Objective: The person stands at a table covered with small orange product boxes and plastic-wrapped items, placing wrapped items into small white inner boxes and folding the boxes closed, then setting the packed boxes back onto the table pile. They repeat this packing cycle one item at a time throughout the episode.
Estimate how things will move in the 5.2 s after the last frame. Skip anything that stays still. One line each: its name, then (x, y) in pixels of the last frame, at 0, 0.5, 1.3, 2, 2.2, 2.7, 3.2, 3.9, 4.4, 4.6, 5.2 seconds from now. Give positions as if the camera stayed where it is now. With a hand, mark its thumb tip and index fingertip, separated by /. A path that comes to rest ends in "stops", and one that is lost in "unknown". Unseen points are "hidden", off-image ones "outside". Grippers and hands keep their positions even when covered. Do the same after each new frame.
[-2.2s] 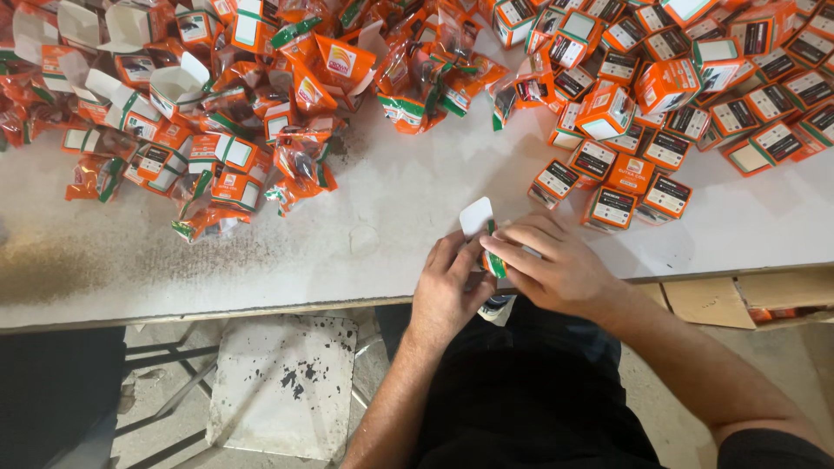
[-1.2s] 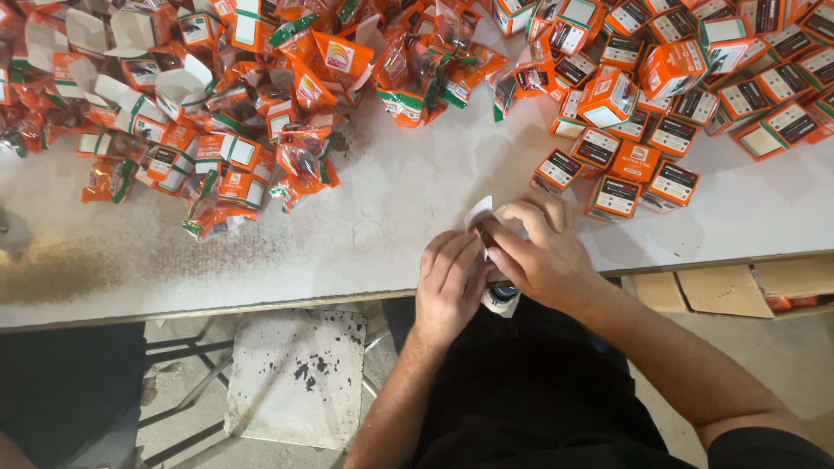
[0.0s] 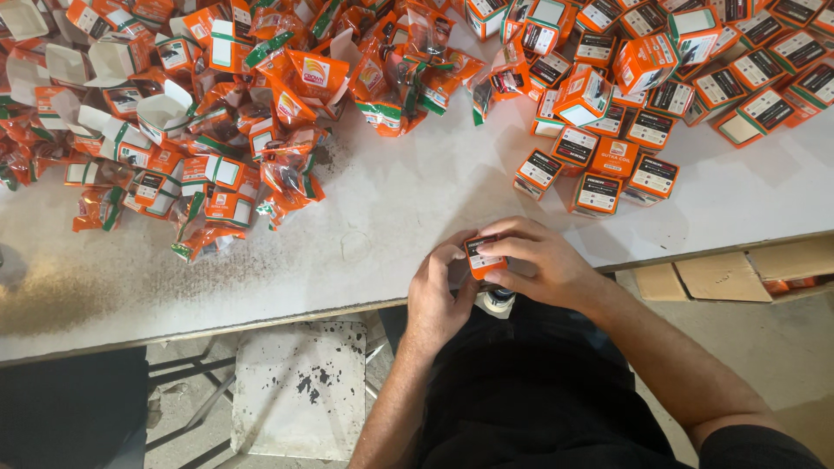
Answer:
small orange product box: (485, 257) (482, 254) (606, 114) (599, 105) stops
small orange product box: (318, 74) (318, 74) (318, 74) (318, 74) (332, 73) (271, 61) (328, 61) (480, 237) (478, 234) (469, 234) (464, 230)
orange plastic-wrapped item: (291, 193) (291, 193) (300, 186) (444, 249) (447, 253) (478, 235) (494, 236) (519, 236) (492, 240) (481, 242) (480, 242)
left hand: (480, 273)/(459, 252) (479, 279)/(479, 262) (313, 228)/(300, 198) (331, 116)/(319, 88) (343, 117)/(333, 105) (235, 70)/(251, 57) (340, 102)/(331, 103) (460, 276)/(471, 254) (485, 269)/(461, 251) (482, 274)/(460, 235) (476, 271)/(462, 233)
right hand: (491, 279)/(483, 252) (492, 283)/(484, 252) (611, 193)/(618, 166) (457, 270)/(433, 252) (457, 271)/(445, 255) (463, 246)/(465, 228) (472, 240)/(464, 227) (503, 242)/(502, 231) (525, 216)/(522, 204) (478, 256)/(477, 231) (483, 249)/(477, 232)

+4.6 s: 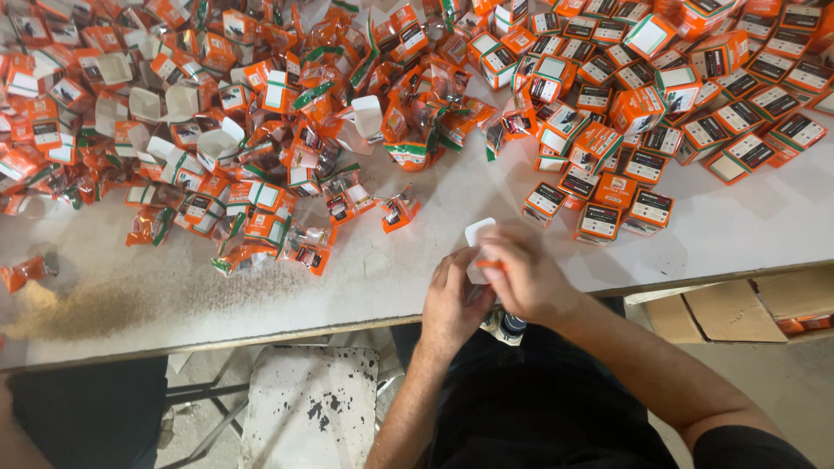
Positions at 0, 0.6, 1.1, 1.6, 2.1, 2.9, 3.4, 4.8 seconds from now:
small orange product box: (481, 254) (476, 248) (485, 249) (482, 250) (489, 263) (507, 261) (583, 164) (583, 164)
small orange product box: (367, 119) (367, 119) (367, 119) (367, 119) (367, 119) (367, 119) (367, 119) (484, 265)
left hand: (492, 287)/(473, 249) (487, 284)/(475, 246) (490, 283)/(489, 255) (489, 279)/(480, 260) (479, 279)/(461, 255) (462, 285)/(454, 265) (364, 251)/(358, 240) (458, 294)/(475, 267)
right hand: (489, 265)/(489, 239) (494, 262)/(488, 246) (504, 273)/(495, 240) (493, 265)/(483, 250) (494, 278)/(478, 253) (515, 277)/(503, 261) (457, 244)/(450, 221) (499, 251)/(497, 230)

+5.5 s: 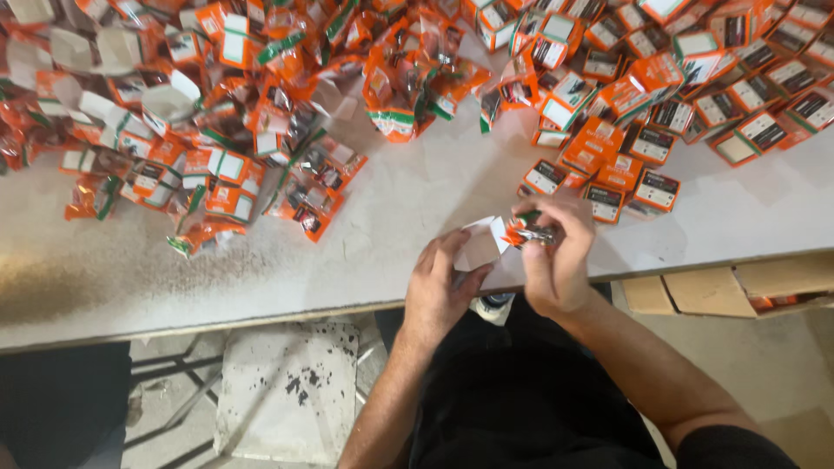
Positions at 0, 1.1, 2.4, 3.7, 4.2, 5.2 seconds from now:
small orange product box: (480, 244) (476, 241) (481, 260) (513, 249) (653, 127) (653, 127)
small orange product box: (334, 104) (334, 104) (334, 104) (334, 104) (336, 94) (340, 76)
orange plastic-wrapped item: (529, 229) (479, 246) hidden hidden hidden hidden
orange packet with green edge: (395, 120) (395, 120) (395, 120) (395, 120) (402, 117) (353, 149)
left hand: (486, 269)/(464, 233) (486, 268)/(456, 232) (472, 272)/(454, 256) (483, 285)/(472, 262) (387, 121)/(383, 105) (343, 86)/(346, 64)
right hand: (530, 237)/(543, 208) (488, 263)/(493, 238) (496, 267)/(474, 255) (514, 274)/(503, 259) (591, 230)/(588, 209) (490, 257)/(467, 237)

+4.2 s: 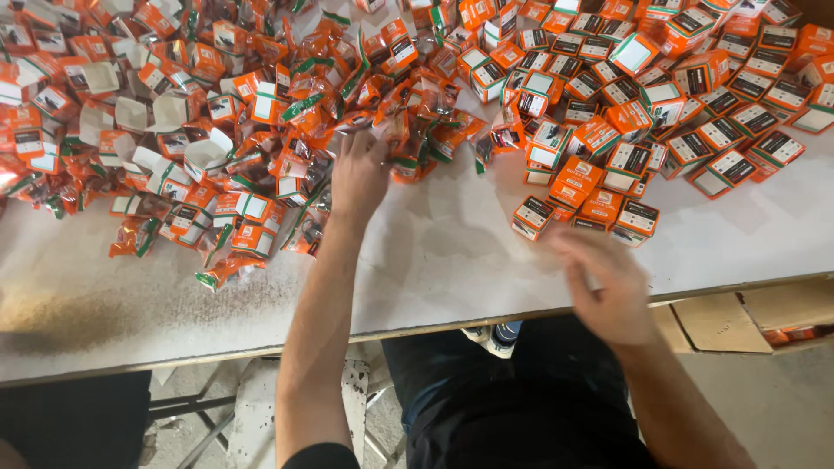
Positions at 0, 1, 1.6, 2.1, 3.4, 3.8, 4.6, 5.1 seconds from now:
small orange product box: (346, 143) (348, 129) (485, 283) (480, 279) (465, 262) stops
orange plastic-wrapped item: hidden hidden (526, 284) (519, 277) (475, 275) (472, 281) hidden hidden
orange packet with green edge: (401, 162) (361, 190) stops
left hand: (389, 166)/(385, 152) (350, 138)/(353, 120) (480, 320)/(478, 291) (469, 310)/(467, 285) (478, 297)/(464, 255) (477, 301)/(465, 260) (477, 298)/(473, 269) (475, 297)/(473, 278)
right hand: (566, 255)/(561, 236) (481, 284)/(458, 265) (504, 277)/(498, 263) (504, 268)/(503, 257) (484, 286)/(474, 269) (487, 287)/(475, 278) (480, 270)/(466, 254) (483, 289)/(475, 269)

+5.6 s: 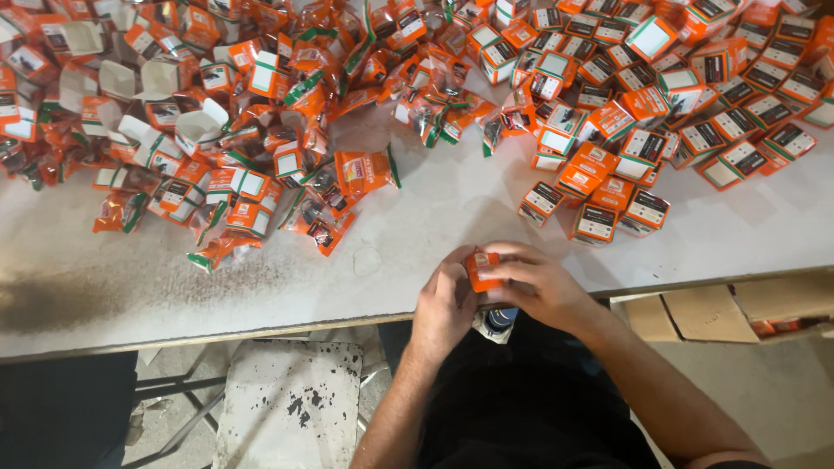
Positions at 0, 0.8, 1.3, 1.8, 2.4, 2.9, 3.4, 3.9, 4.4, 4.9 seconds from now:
small orange product box: (588, 169) (588, 169) (588, 169) (589, 163) (620, 109) hidden hidden hidden hidden (626, 100)
small orange product box: (483, 270) (492, 268) (489, 262) (655, 163) (675, 107) hidden hidden hidden hidden (683, 105)
left hand: (475, 285)/(465, 269) (489, 290)/(473, 262) (486, 289)/(486, 275) (579, 228)/(592, 124) (616, 173)/(620, 63) (113, 50)/outside (74, 8)/(73, 31) outside outside (344, 187)/(248, 83)
right hand: (493, 288)/(485, 267) (492, 283)/(487, 263) (499, 293)/(488, 271) (582, 213)/(631, 152) (620, 154)/(664, 98) (319, 99)/(296, 51) outside outside outside (445, 220)/(438, 170)

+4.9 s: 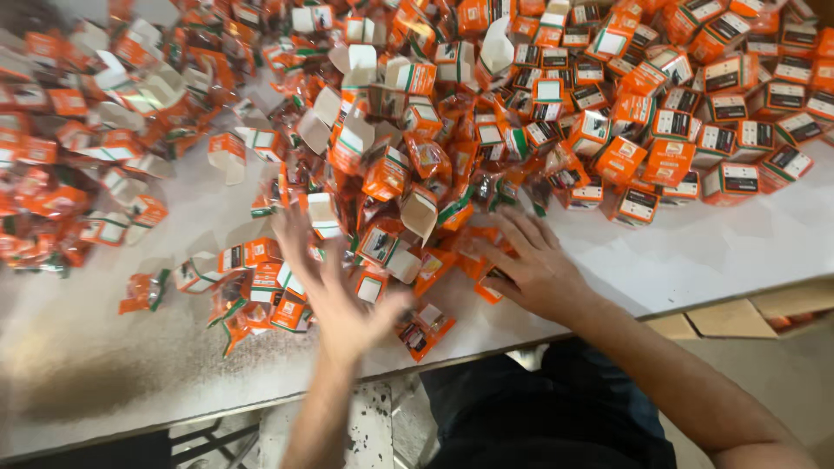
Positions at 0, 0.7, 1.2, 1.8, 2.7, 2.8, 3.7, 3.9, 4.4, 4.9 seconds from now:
small orange product box: hidden (552, 225) (542, 237) (520, 312) (529, 308) (533, 312) (541, 312) (540, 312) (541, 303) (545, 322)
orange plastic-wrapped item: (485, 261) (605, 276) (586, 272) (569, 304) (571, 310) (605, 317) (546, 323) (543, 319) hidden hidden
left hand: (417, 293)/(338, 228) (471, 272)/(418, 238) (545, 267)/(549, 253) (511, 307)/(512, 285) (527, 339)/(516, 303) (533, 341)/(522, 302) (541, 344)/(535, 316) (542, 338)/(515, 318) (548, 333)/(548, 321) (543, 339)/(536, 326)
right hand: (488, 286)/(479, 246) (612, 260)/(605, 251) (571, 305)/(582, 288) (554, 304)/(557, 272) (573, 323)/(577, 290) (584, 326)/(601, 296) (566, 339)/(550, 320) (560, 335)/(550, 313) (563, 334)/(553, 310) (560, 336)/(546, 313)

